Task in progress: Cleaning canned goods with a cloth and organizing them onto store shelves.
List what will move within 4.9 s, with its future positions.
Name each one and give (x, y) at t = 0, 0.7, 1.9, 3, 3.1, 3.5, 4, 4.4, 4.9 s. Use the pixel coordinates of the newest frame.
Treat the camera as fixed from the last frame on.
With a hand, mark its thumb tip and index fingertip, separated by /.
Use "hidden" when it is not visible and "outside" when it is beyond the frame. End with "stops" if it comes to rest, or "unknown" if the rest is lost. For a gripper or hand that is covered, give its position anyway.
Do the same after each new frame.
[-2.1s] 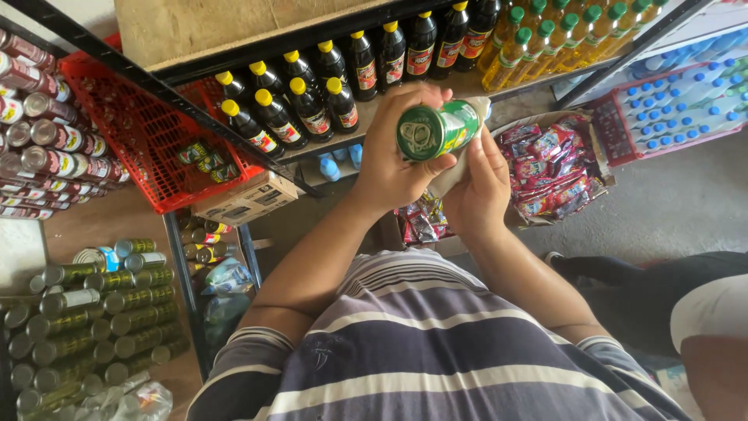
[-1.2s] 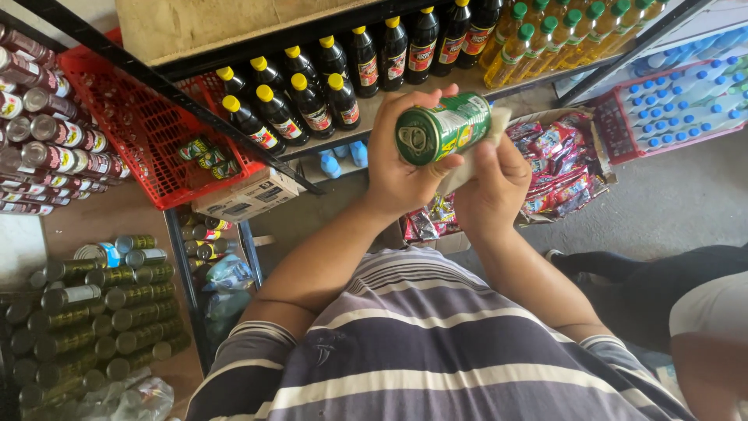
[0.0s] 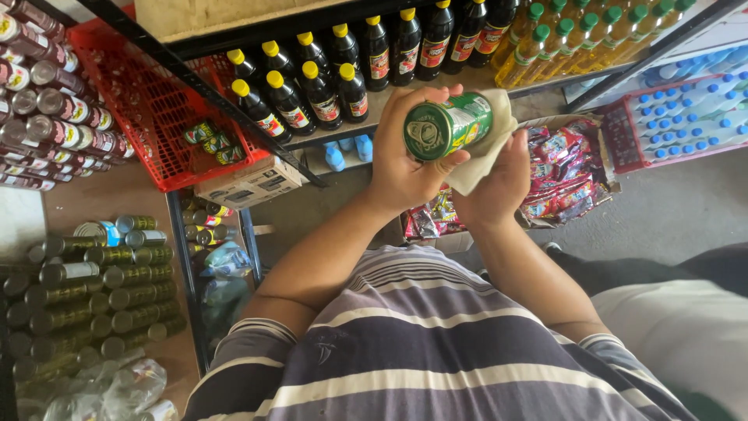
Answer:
green sardine can: (449, 125) (404, 107) (423, 111) (422, 106) (423, 107) (416, 113) (420, 124) (421, 134) (423, 178)
white wiping cloth: (486, 143) (441, 149) (414, 155) (423, 144) (420, 145) (428, 150) (417, 160) (423, 166) (428, 138)
left hand: (474, 151)/(445, 96) (423, 127)/(387, 76) (418, 134)/(419, 89) (417, 129)/(413, 82) (419, 127)/(415, 83) (409, 137)/(406, 88) (410, 142)/(416, 104) (412, 132)/(420, 109) (416, 205)/(414, 112)
right hand: (529, 132)/(489, 114) (455, 141)/(443, 127) (422, 145)/(419, 136) (432, 141)/(427, 122) (430, 141)/(424, 114) (442, 137)/(449, 117) (432, 137)/(435, 133) (436, 145)/(441, 141) (433, 145)/(438, 133)

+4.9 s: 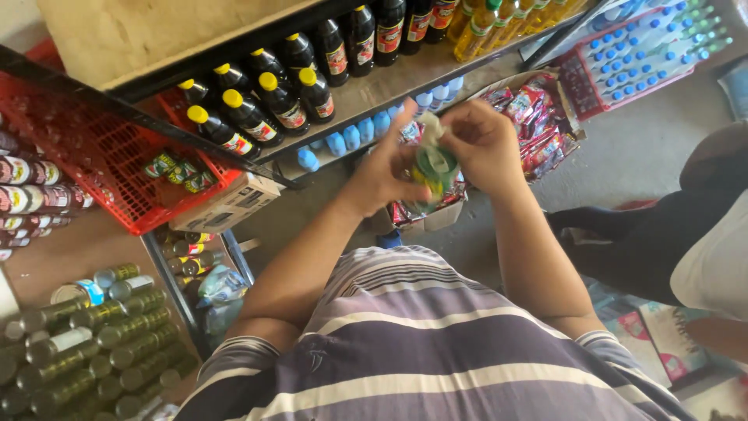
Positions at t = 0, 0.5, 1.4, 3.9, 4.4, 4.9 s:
green sardine can: (434, 171) (310, 156) hidden hidden hidden hidden
white wiping cloth: (430, 129) (284, 124) (263, 201) (250, 218) (232, 178) (291, 182)
left hand: (432, 201)/(411, 104) (321, 173)/(305, 130) (271, 212)/(271, 207) (252, 228)/(248, 233) (246, 166)/(242, 161) (189, 180)/(185, 187)
right hand: (437, 136)/(441, 122) (304, 165)/(311, 124) unknown

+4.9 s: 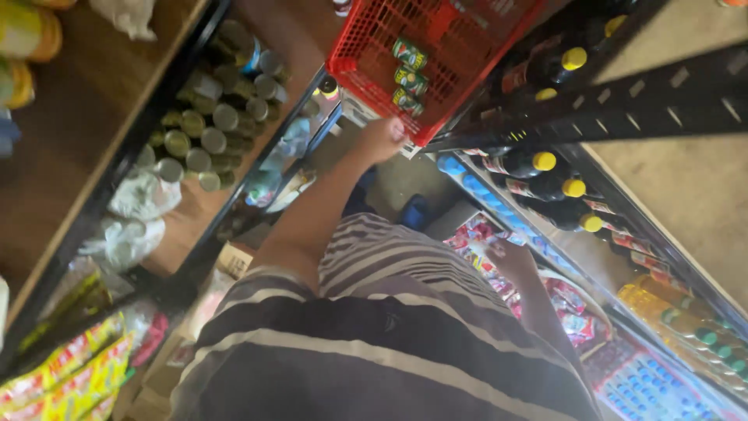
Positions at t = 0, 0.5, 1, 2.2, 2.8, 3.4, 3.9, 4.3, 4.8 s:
white wiping cloth: (462, 281) (465, 294) (467, 305) (575, 331) (618, 389) outside outside outside outside
green sardine can: (409, 54) (409, 54) (424, 49) (538, 304) (609, 408) outside outside outside outside
left hand: (409, 138)/(399, 132) (413, 61)/(395, 62) (419, 40)/(410, 38) (565, 292)/(558, 276) (629, 391)/(636, 388) outside outside outside outside
right hand: (485, 250)/(492, 245) (476, 309)/(481, 313) (468, 312)/(471, 316) (556, 336)/(585, 329) outside outside outside outside outside

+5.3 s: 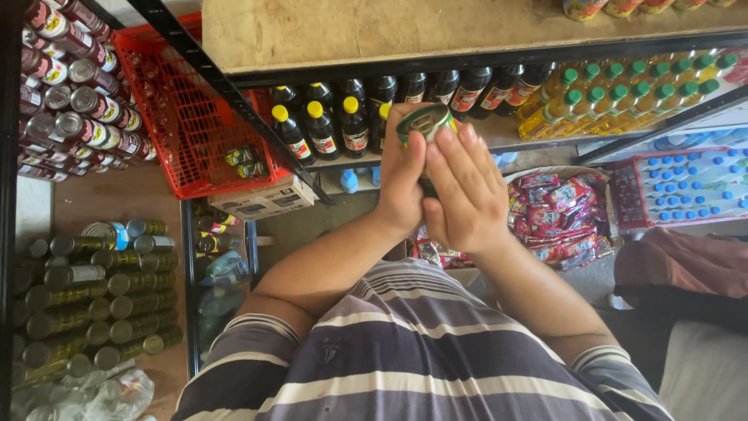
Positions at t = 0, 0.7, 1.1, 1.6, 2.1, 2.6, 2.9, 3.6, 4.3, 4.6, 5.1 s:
white wiping cloth: (434, 132) (442, 111) (433, 120) (446, 122) (464, 105) (455, 96) (449, 114) hidden hidden hidden hidden
green sardine can: (425, 140) (427, 131) (428, 136) (429, 145) (435, 142) (428, 141) (420, 145) (410, 132) (349, 133) (293, 134) (216, 139)
left hand: (416, 137)/(430, 109) (403, 138)/(439, 83) (400, 132)/(439, 86) (390, 136)/(443, 96) (455, 151)/(450, 93) (409, 125)/(433, 92) (397, 131)/(417, 112) (372, 116)/(395, 101) (339, 132)/(365, 120) (282, 135)/(306, 109) (190, 149)/(233, 109)
right hand: (425, 203)/(428, 141) (430, 176)/(442, 120) (419, 184)/(434, 127) (418, 192)/(446, 129) (433, 194)/(469, 108) (428, 218)/(438, 120) (429, 216)/(435, 134) (396, 203)/(399, 132) (342, 188)/(339, 127) (295, 185)/(299, 121) (232, 176)/(223, 118)

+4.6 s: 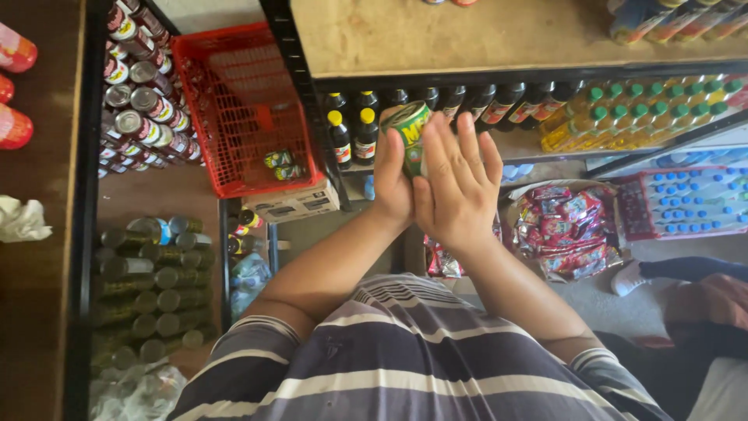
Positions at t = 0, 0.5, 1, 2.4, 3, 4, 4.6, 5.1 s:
white wiping cloth: hidden hidden (349, 132) (357, 117) (366, 115) (349, 127) (446, 70) (551, 42)
green sardine can: (409, 134) (350, 134) (324, 121) (315, 115) (304, 128) (318, 159) (444, 120) (558, 86)
left hand: (394, 134)/(415, 112) (326, 142)/(362, 108) (282, 114)/(332, 106) (278, 105)/(324, 98) (328, 142)/(285, 102) (347, 179)/(321, 133) (440, 130)/(445, 94) (554, 106)/(552, 71)
right hand: (413, 180)/(423, 122) (361, 169)/(363, 116) (361, 127)/(352, 99) (384, 154)/(346, 112) (368, 142)/(361, 122) (347, 150)/(342, 139) (468, 113)/(462, 93) (540, 118)/(593, 48)

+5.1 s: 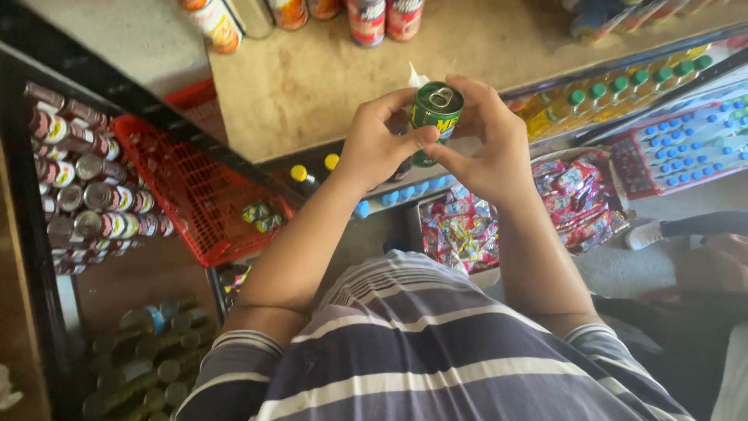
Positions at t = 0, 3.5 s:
white wiping cloth: (416, 78) (293, 33)
left hand: (437, 139)/(430, 103) (301, 62)/(299, 27)

